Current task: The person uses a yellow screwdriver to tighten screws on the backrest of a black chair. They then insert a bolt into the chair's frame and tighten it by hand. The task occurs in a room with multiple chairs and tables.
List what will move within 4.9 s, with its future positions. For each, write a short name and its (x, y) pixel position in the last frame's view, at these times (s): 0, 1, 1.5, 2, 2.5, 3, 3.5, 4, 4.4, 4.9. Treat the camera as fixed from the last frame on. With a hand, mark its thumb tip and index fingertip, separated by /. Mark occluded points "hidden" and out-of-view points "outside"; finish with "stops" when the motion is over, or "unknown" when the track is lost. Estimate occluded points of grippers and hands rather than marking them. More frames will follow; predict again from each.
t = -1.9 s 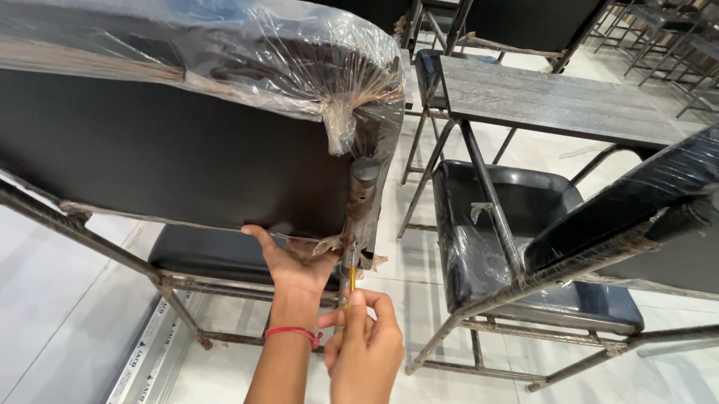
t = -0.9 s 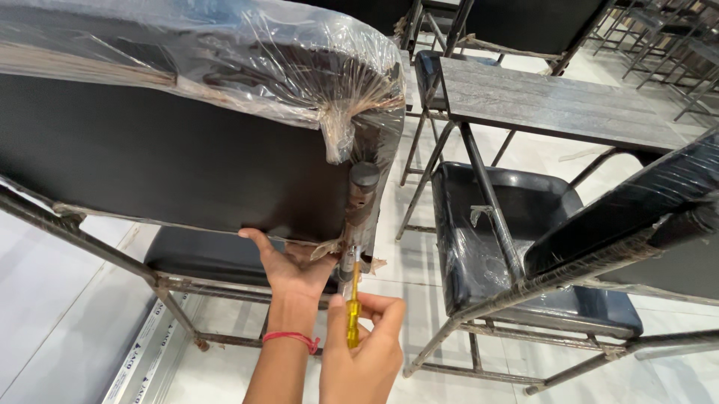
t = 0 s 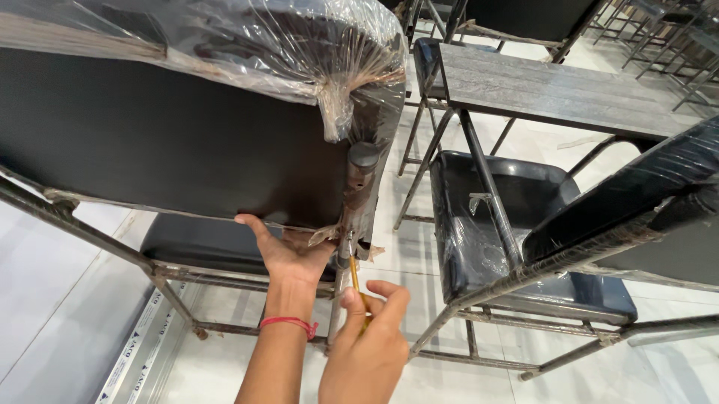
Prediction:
right hand: (353, 284)/(367, 287) (342, 286)/(345, 282) (342, 287)/(367, 286) (354, 283)/(359, 288) (345, 288)/(363, 299) (343, 290)/(356, 288) (369, 285)/(344, 290) (346, 283)/(358, 308) (358, 290)/(351, 299) (347, 283)/(354, 292)

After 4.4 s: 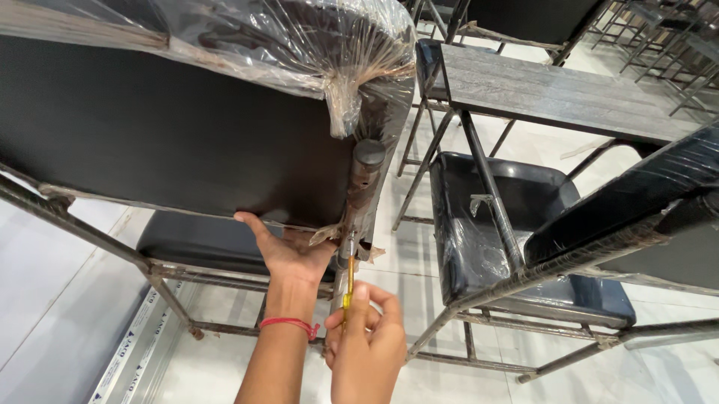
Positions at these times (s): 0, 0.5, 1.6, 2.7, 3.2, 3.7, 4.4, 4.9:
yellow screwdriver: (349, 288) (352, 284) (357, 289) (352, 289) (352, 276) (350, 290) (383, 258) (372, 245)
right hand: (356, 287)/(349, 296) (345, 280)/(352, 289) (345, 282)/(363, 289) (339, 283)/(353, 289) (352, 281)/(344, 292) (342, 281)/(353, 292) (349, 254)/(371, 249) (351, 238)/(365, 241)

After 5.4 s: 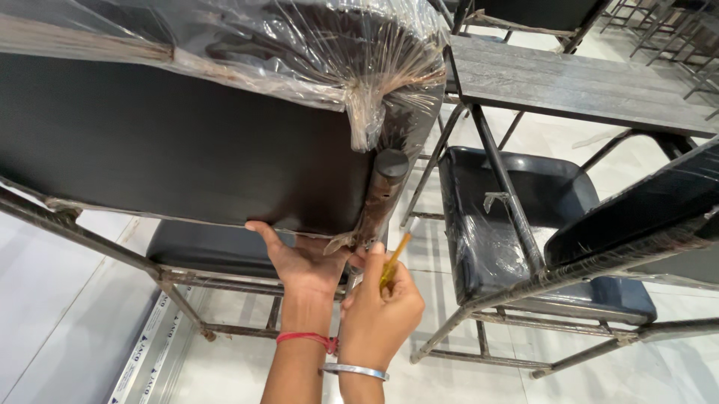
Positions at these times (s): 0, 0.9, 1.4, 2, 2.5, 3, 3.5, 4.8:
yellow screwdriver: (392, 263) (388, 260) (393, 268) (403, 276) (394, 266) (407, 280) (390, 272) (369, 292)
small metal screw: (372, 242) (370, 241) (366, 244) (364, 244) (367, 246) (361, 246) stops
left hand: (244, 223)/(313, 197) (247, 226)/(318, 217) (241, 226)/(311, 206) (239, 226)/(310, 203) (239, 226)/(310, 201) (236, 227)/(308, 204) (237, 228)/(310, 206) (238, 227)/(312, 209)
right hand: (379, 243)/(358, 257) (372, 241)/(351, 258) (359, 256)/(369, 255) (367, 250)/(368, 258) (367, 253)/(355, 258) (361, 258)/(374, 260) (363, 252)/(357, 261) (367, 260)/(357, 257)

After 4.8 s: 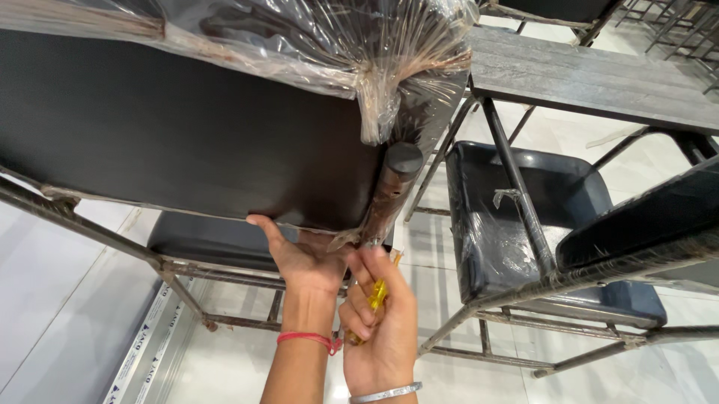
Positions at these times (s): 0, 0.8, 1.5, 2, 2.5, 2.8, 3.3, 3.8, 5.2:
yellow screwdriver: (380, 291) (378, 292) (405, 267) (408, 267) (401, 265) (398, 260) (401, 263) (403, 266) (396, 262)
right hand: (378, 258)/(367, 255) (382, 252)/(367, 253) (371, 243)/(371, 248) (368, 242)/(377, 249) stops

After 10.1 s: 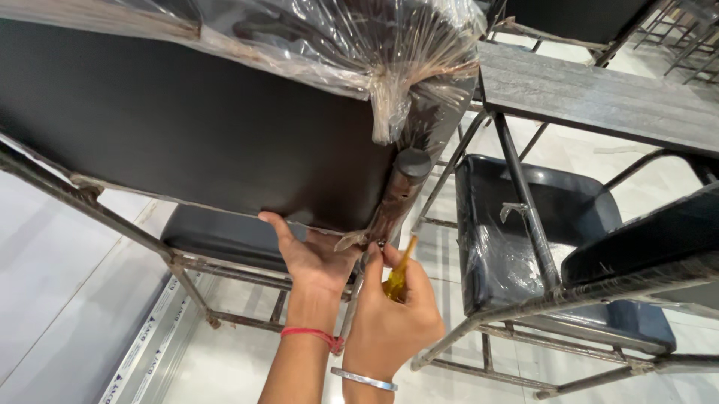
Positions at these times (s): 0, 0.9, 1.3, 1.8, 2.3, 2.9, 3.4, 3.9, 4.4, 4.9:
yellow screwdriver: (401, 269) (416, 305) (392, 295) (385, 294) (388, 296) (378, 293) (383, 294) (381, 294) (379, 293) (369, 305)
right hand: (377, 244)/(389, 247) (391, 301)/(389, 283) (378, 303)/(372, 283) (373, 304)/(366, 283) (375, 302)/(373, 287) (367, 280)/(380, 296) (372, 288)/(382, 299) (370, 288)/(381, 299) (369, 281)/(379, 301) (375, 270)/(362, 292)

